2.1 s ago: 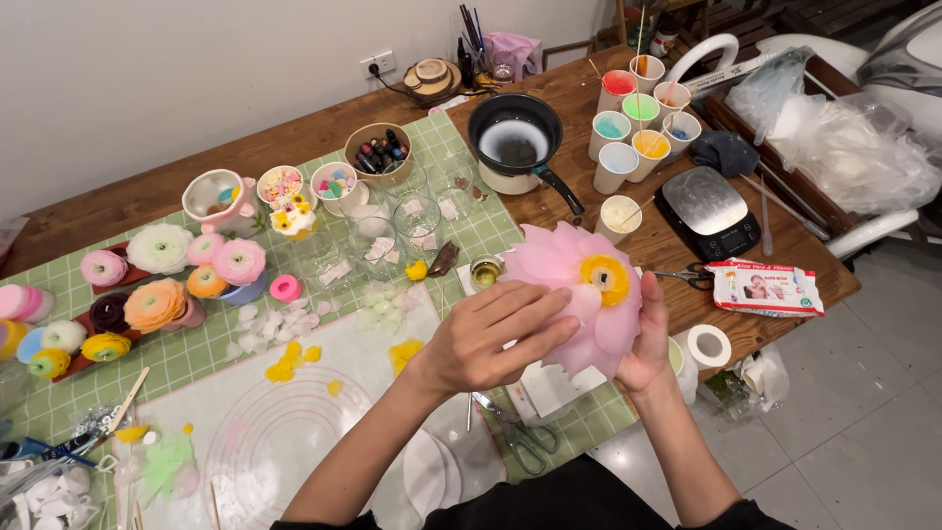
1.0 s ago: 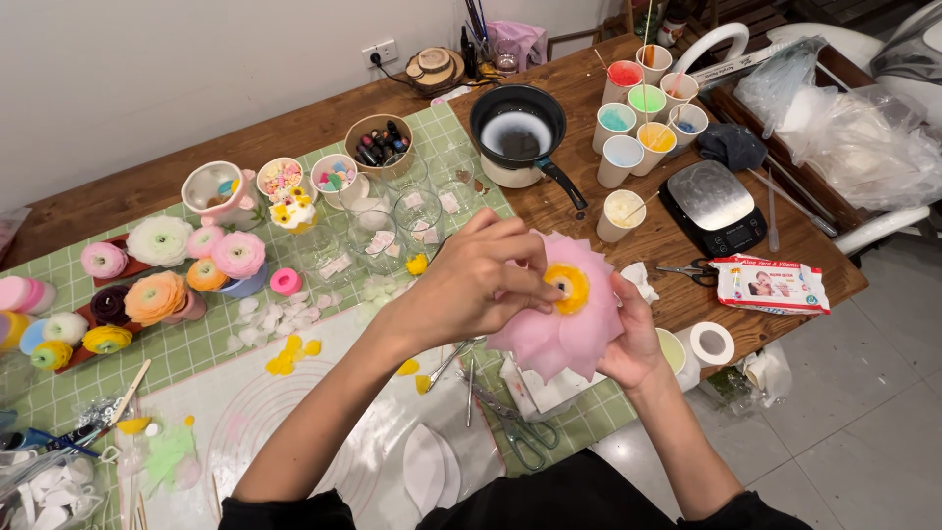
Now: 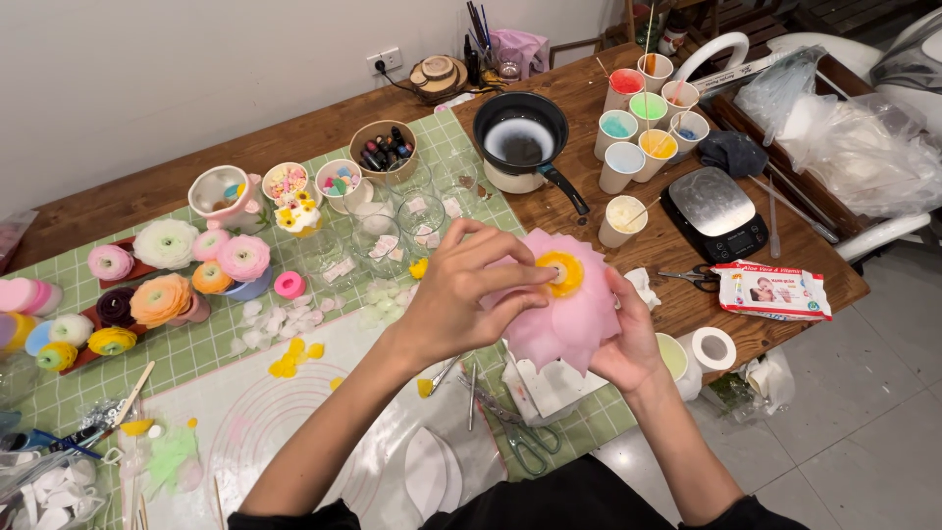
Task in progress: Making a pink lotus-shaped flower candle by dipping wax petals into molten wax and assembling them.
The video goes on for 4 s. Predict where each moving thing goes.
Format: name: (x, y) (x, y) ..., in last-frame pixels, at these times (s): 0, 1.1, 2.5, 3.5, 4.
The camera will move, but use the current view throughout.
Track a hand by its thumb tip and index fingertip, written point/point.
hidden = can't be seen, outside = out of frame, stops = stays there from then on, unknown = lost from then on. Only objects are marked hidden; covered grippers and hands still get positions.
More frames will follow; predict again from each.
pink lotus flower candle: (559, 299) (540, 303) (540, 309) (546, 336) (541, 344)
left hand: (538, 305)/(548, 280) (523, 293)/(526, 281) (515, 326)/(517, 313) (541, 381)/(557, 315) (521, 375)/(561, 321)
right hand: (612, 269)/(559, 265) (596, 267)/(545, 262) (597, 280)/(545, 274) (609, 305)/(565, 300) (597, 296)/(548, 289)

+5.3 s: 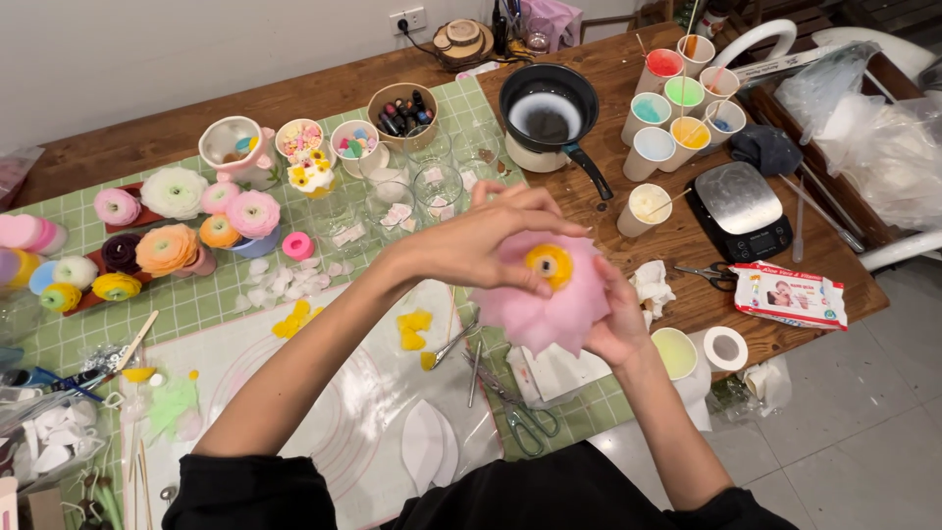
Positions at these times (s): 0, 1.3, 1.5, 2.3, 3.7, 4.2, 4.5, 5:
pink lotus flower candle: (542, 289) (561, 225) (569, 224) (554, 250) (526, 252) (548, 252) (561, 252) (583, 252)
pale pink wax petal: (188, 425) (188, 425) (188, 425) (188, 425) (188, 425) (248, 374) (284, 343) (343, 292)
left hand: (542, 301)/(579, 241) (573, 208)/(554, 159) (583, 209)/(563, 160) (568, 268)/(573, 197) (336, 348)/(331, 345) (198, 432)/(191, 435) (205, 436)/(191, 436) (372, 293)/(363, 286)
right hand: (597, 258)/(553, 251) (649, 209)/(568, 200) (657, 209)/(574, 199) (610, 230)/(561, 217) (576, 252)/(526, 223) unknown

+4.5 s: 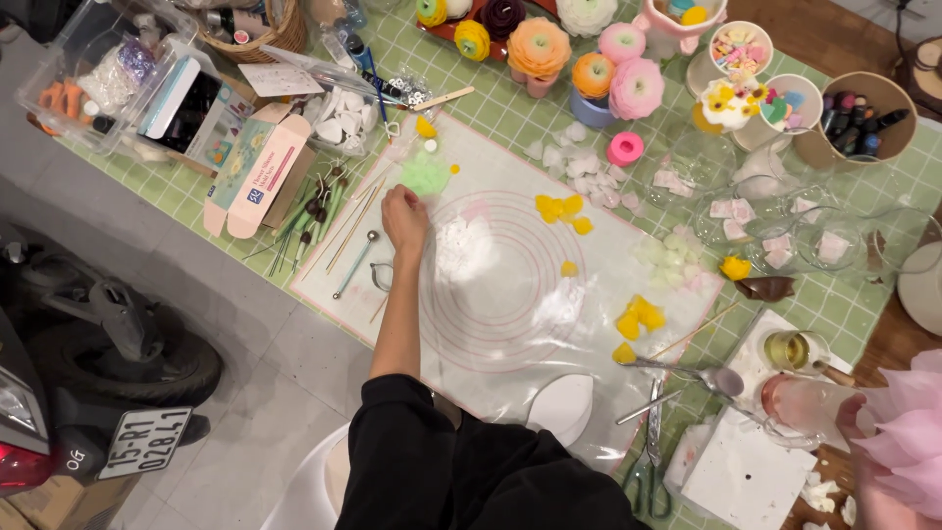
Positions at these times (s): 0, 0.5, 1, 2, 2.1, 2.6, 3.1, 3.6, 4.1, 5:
pale pink wax petal: (560, 225) (657, 238) outside outside outside outside outside outside hidden hidden
left hand: (417, 204)/(411, 196) (639, 239)/(639, 224) outside outside outside outside outside outside outside outside

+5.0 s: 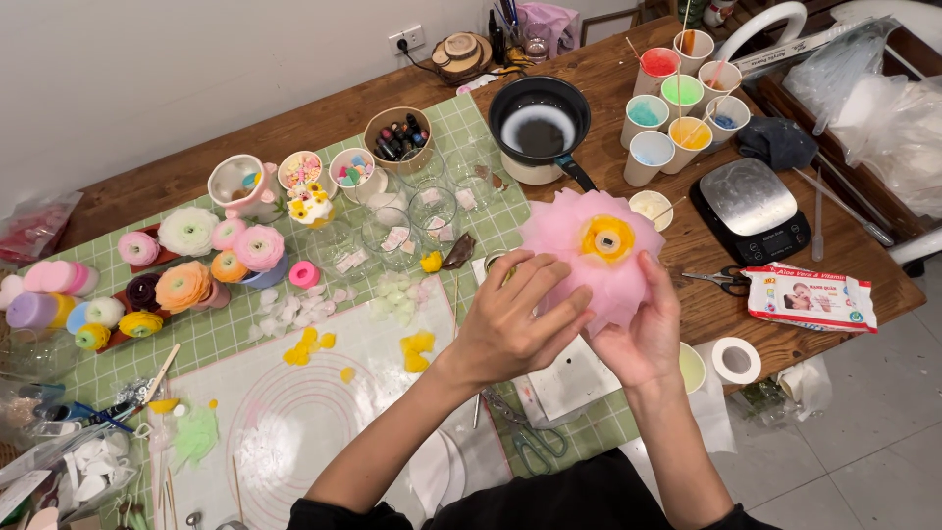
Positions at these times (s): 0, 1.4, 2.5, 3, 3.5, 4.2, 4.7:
pink lotus flower candle: (593, 258) (583, 267) (579, 271) (572, 271) (559, 297) (567, 270) (546, 277)
left hand: (585, 316)/(584, 290) (575, 297)/(572, 276) (565, 317)/(568, 247) (567, 316)/(570, 251) (558, 343)/(577, 277) (584, 284)/(560, 221) (556, 283)/(542, 226)
right hand: (647, 255)/(608, 233) (622, 265)/(589, 243) (623, 285)/(592, 253) (613, 277)/(585, 249) (624, 269)/(569, 252) (650, 229)/(587, 219) (600, 242)/(550, 232)

